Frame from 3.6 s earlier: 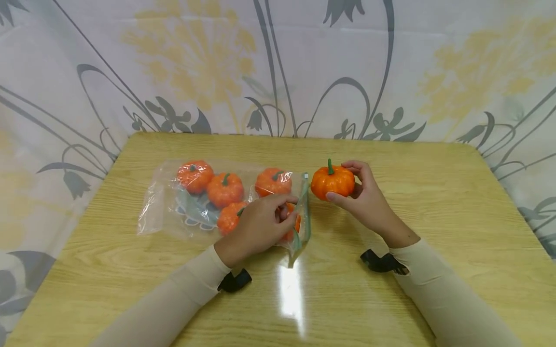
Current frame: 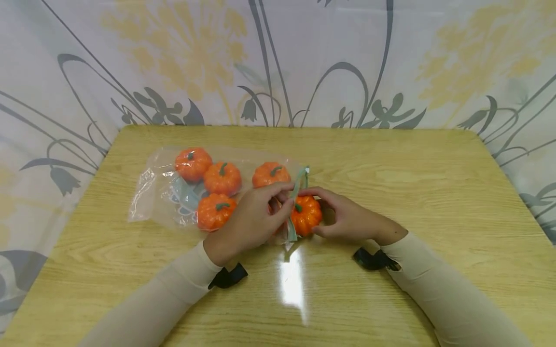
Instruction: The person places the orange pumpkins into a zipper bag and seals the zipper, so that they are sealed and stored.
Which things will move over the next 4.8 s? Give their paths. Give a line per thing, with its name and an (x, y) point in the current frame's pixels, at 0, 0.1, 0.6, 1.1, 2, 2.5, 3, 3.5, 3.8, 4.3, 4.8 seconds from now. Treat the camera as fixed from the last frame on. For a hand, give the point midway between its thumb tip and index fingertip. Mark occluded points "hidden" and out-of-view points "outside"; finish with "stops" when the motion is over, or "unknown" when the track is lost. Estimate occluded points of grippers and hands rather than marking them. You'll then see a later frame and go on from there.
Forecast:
small orange pumpkin: (304, 215) (303, 214) (304, 207) (306, 210) (294, 221) (289, 221) (285, 219) (278, 215) hidden hidden hidden
right hand: (306, 210) (307, 209) (309, 203) (311, 205) (297, 219) (295, 219) (297, 217) (294, 222) (291, 225) (301, 210) (315, 182)

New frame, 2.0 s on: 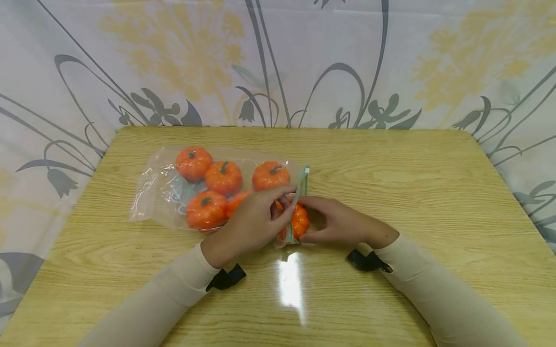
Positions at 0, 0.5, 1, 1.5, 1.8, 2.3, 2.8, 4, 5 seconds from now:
small orange pumpkin: (293, 221) (287, 221) (283, 219) (277, 215) hidden hidden hidden hidden hidden
left hand: (299, 199) (299, 198) (298, 197) (297, 197) (297, 198) (297, 196) (298, 196) (300, 206) (298, 211)
right hand: (296, 219) (294, 219) (295, 217) (292, 221) (290, 225) (299, 210) (313, 182) (308, 174) (304, 172)

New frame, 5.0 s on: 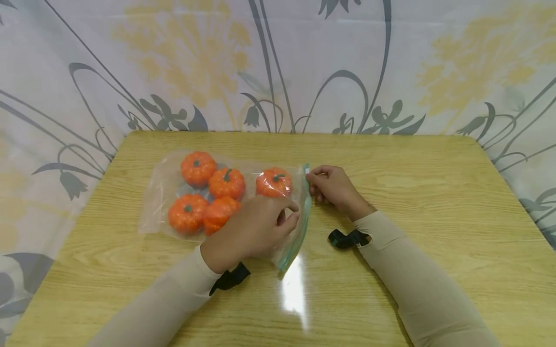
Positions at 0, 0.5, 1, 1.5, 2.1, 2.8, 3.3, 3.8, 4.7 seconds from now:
left hand: (301, 214) (300, 167) (299, 165) (298, 171) (287, 161) (284, 157) (282, 155) (278, 153) (274, 149)
right hand: (308, 176) (305, 174) (301, 174) (297, 179) (295, 189) (298, 200) (303, 207) (303, 216) (304, 232)

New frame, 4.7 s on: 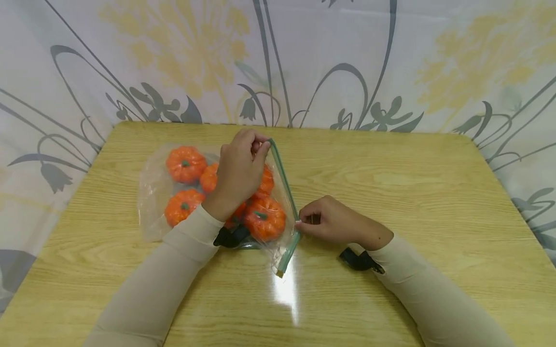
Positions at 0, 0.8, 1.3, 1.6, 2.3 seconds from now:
left hand: (272, 143) (265, 137) (259, 135) (264, 136) (283, 147)
right hand: (302, 230) (306, 244) (304, 260) (303, 265) (306, 266)

